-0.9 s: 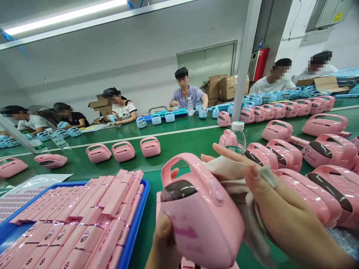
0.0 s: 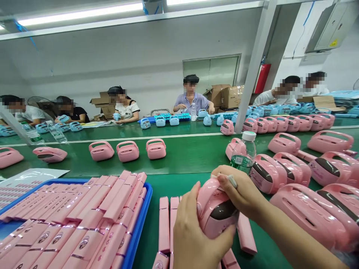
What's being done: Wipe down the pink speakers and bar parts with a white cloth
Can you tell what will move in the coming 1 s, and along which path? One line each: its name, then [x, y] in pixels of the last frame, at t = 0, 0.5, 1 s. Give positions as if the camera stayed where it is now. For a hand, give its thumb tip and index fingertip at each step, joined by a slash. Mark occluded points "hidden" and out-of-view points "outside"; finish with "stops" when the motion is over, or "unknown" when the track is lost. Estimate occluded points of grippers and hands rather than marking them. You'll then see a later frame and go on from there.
pink speaker with handle: [217, 209] [197, 168] [188, 149]
white cloth: [229, 180] [213, 165] [205, 157]
left hand: [228, 220]/[199, 184] [205, 214]/[189, 188] [203, 209]/[192, 188]

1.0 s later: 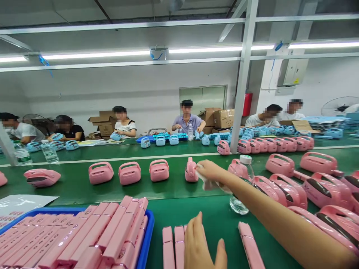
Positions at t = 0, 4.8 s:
white cloth: [209, 180] [243, 240]
right hand: [195, 169]/[196, 168] [258, 263]/[227, 232]

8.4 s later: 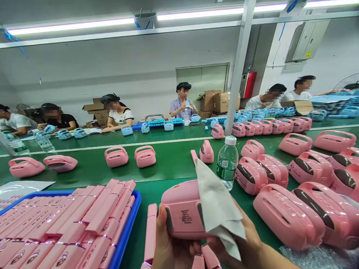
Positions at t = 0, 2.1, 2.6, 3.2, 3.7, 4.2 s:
pink speaker with handle: [186, 211] [157, 198] [159, 200] [154, 199] [170, 199] [167, 199]
white cloth: hidden [214, 176] [217, 178] [255, 143] [226, 143] [230, 138]
clear bottle with green label: [227, 164] [210, 165] [210, 162] [216, 160] [224, 172] [222, 167]
left hand: [169, 205]/[191, 205] [130, 208]/[160, 199] [134, 210]/[157, 204] [131, 218]/[146, 197] [143, 223]/[159, 199] [142, 213]/[158, 197]

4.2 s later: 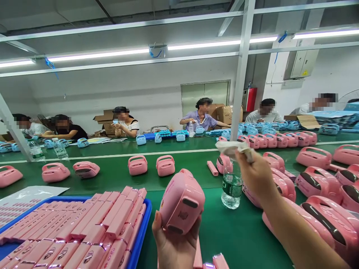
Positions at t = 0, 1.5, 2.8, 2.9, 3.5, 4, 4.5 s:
pink speaker with handle: [182, 203] [184, 207] [194, 209] [192, 208] [192, 207] [189, 212] [187, 209]
white cloth: [236, 150] [205, 195] [208, 180] [205, 181] [207, 179] [214, 198] [211, 198]
left hand: [161, 214]/[175, 201] [171, 206]/[181, 194] [176, 207]/[185, 197] [175, 207]/[184, 197] [173, 206]/[184, 199] [172, 205]/[191, 204] [173, 205]/[188, 202]
right hand: [233, 154]/[229, 162] [202, 209]/[201, 210] [204, 205]/[210, 207] [204, 204]/[208, 206] [209, 210]/[197, 189] [217, 221]/[207, 207] [206, 219]/[205, 211]

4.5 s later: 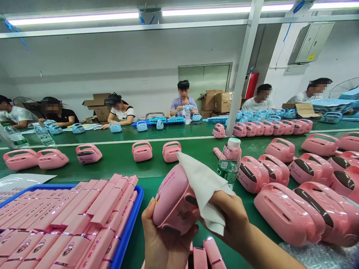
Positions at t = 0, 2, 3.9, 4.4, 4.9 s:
pink speaker with handle: [177, 200] hidden hidden hidden [284, 225]
pink speaker with handle: [172, 152] [175, 152] [173, 184] stops
white cloth: [205, 188] [175, 142] [272, 146] hidden hidden
right hand: [199, 210]/[197, 204] [171, 145]/[172, 142] [268, 136]/[263, 133] unknown

